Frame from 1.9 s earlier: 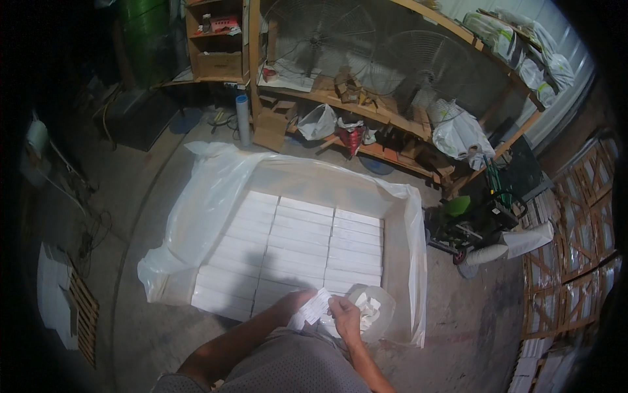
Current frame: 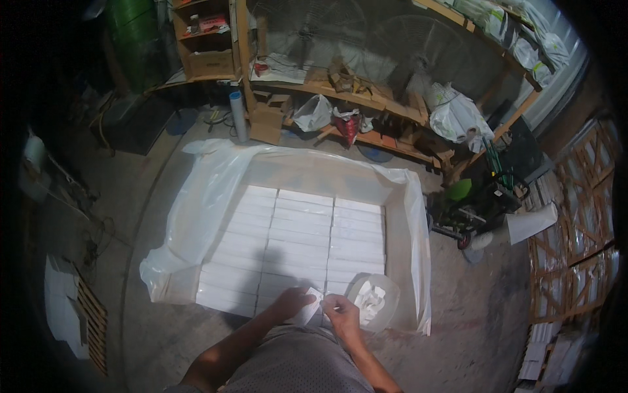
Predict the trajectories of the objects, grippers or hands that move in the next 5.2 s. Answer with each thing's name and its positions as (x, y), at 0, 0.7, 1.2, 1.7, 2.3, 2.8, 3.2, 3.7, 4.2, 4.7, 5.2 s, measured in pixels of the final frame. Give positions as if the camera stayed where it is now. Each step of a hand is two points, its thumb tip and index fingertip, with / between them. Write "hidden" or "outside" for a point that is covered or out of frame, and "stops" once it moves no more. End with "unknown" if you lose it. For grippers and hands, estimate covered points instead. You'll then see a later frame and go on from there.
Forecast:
white printed label: (311, 307) (334, 310) (354, 314) (390, 324) (367, 299) (355, 270) (347, 251) (346, 244) stops
left hand: (313, 298)/(310, 298) (326, 306)/(330, 305) (340, 310)/(339, 308) (358, 304)/(353, 303) (352, 306)/(345, 309) (339, 280)/(335, 283) (337, 251)/(334, 254) (337, 245)/(333, 246) (334, 245)/(331, 245) (331, 253)/(334, 243) (318, 279)/(319, 283)
right hand: (325, 303)/(327, 301) (340, 302)/(337, 303) (356, 310)/(353, 312) (392, 331)/(391, 333) (373, 305)/(373, 308) (364, 274)/(364, 278) (355, 258)/(356, 261) (353, 250)/(354, 253) (352, 250)/(356, 252) (347, 253)/(350, 246) (323, 284)/(323, 283)

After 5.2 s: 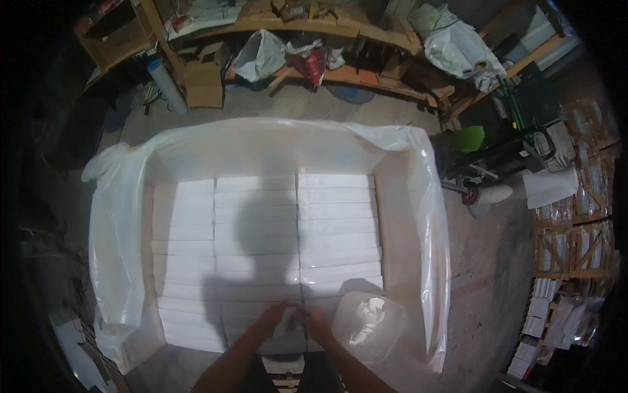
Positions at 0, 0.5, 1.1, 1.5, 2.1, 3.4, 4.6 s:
stack of white labels: (285, 322) (275, 377) outside outside hidden hidden hidden
left hand: (289, 307)/(292, 308) (283, 354)/(299, 366) outside outside outside outside/(282, 390) outside
right hand: (296, 316)/(297, 310) (287, 368)/(289, 369) outside outside/(298, 391) outside (299, 390)/(299, 386) (316, 389)/(312, 385)

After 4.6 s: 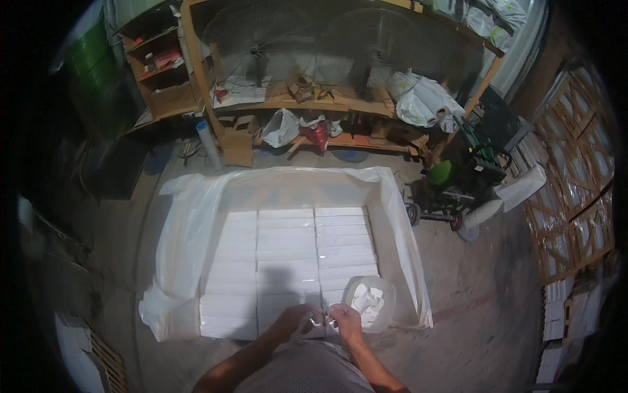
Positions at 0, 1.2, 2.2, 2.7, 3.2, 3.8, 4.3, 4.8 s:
translucent plastic tub of paper scraps: (369, 304) (369, 304) (348, 223) (348, 218) stops
white printed label: (326, 320) (376, 339) (350, 314) (344, 299) (337, 282) (336, 265) stops
left hand: (314, 312)/(319, 314) (350, 312)/(343, 308) (336, 244)/(334, 246) (339, 294)/(335, 299) (325, 285)/(322, 288) (327, 262)/(324, 265) (326, 263)/(324, 264) (323, 272)/(326, 262)
right hand: (332, 309)/(329, 310) (384, 337)/(381, 337) (363, 312)/(360, 315) (354, 297)/(354, 300) (346, 279)/(347, 281) (344, 268)/(345, 271) (344, 267)/(345, 271) (342, 268)/(344, 261)

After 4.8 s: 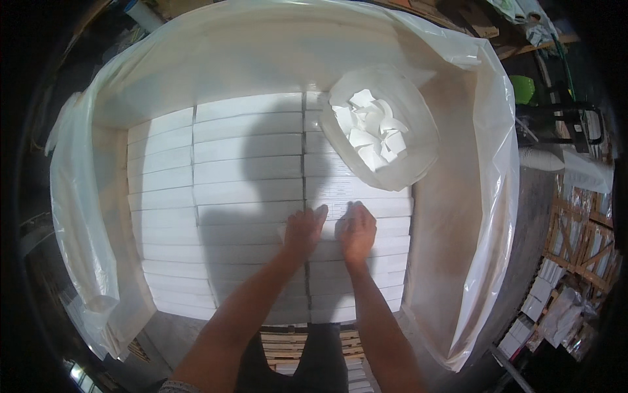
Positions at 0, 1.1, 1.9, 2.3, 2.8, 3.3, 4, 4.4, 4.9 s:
stack of white labels: hidden (259, 389) outside hidden hidden hidden hidden hidden hidden
left hand: (313, 224)/(322, 205) (259, 369)/(281, 382) outside outside outside outside outside outside outside
right hand: (348, 222)/(355, 209) (272, 381)/(272, 378) outside outside outside outside outside outside outside

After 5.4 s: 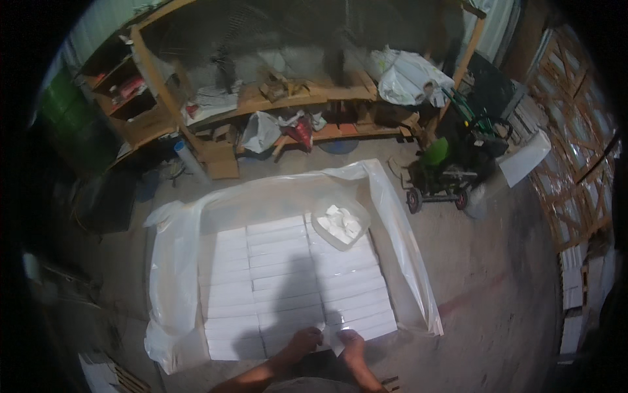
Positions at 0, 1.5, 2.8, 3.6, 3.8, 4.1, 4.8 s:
white printed label: (334, 339) (341, 305) (339, 292) (340, 292) hidden hidden hidden
left hand: (321, 339)/(321, 340) (332, 310)/(328, 314) (331, 285)/(325, 286) (306, 306)/(303, 310) (309, 314)/(311, 320) (305, 326)/(312, 332) (315, 353)/(310, 347)
right hand: (340, 336)/(343, 332) (352, 304)/(351, 306) (348, 283)/(353, 285) (329, 292)/(324, 293) (328, 311)/(326, 312) (309, 334)/(309, 330) (313, 338)/(314, 344)

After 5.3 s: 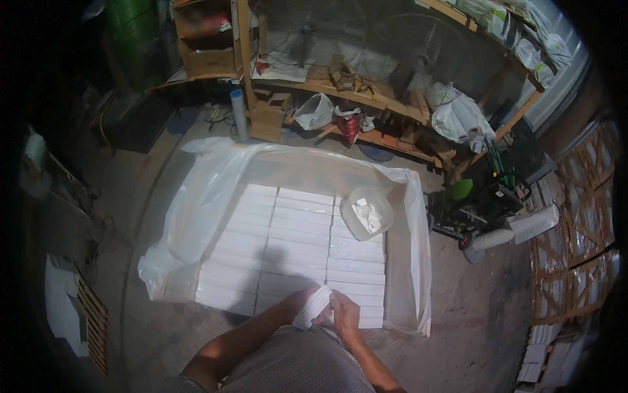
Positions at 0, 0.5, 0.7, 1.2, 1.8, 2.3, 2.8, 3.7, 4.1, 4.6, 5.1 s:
white printed label: hidden (326, 302) (318, 310) (316, 307) (314, 306) (317, 309) (317, 305) (330, 308) (340, 313) (370, 296) (348, 296)
left hand: (324, 294)/(330, 305) (322, 302)/(324, 301) (325, 298)/(328, 301) (322, 299)/(323, 298) (320, 300)/(318, 299) (320, 305)/(316, 302) (320, 298)/(319, 296) (323, 310)/(330, 307) (332, 306)/(332, 304) (357, 229)/(354, 229) (354, 253)/(347, 252)
right hand: (335, 296)/(333, 293) (343, 296)/(339, 296) (334, 300)/(332, 300) (335, 301)/(330, 302) (329, 303)/(325, 304) (327, 307)/(325, 309) (332, 302)/(331, 301) (338, 302)/(334, 303) (343, 307)/(339, 306) (376, 298)/(372, 301) (354, 297)/(354, 300)

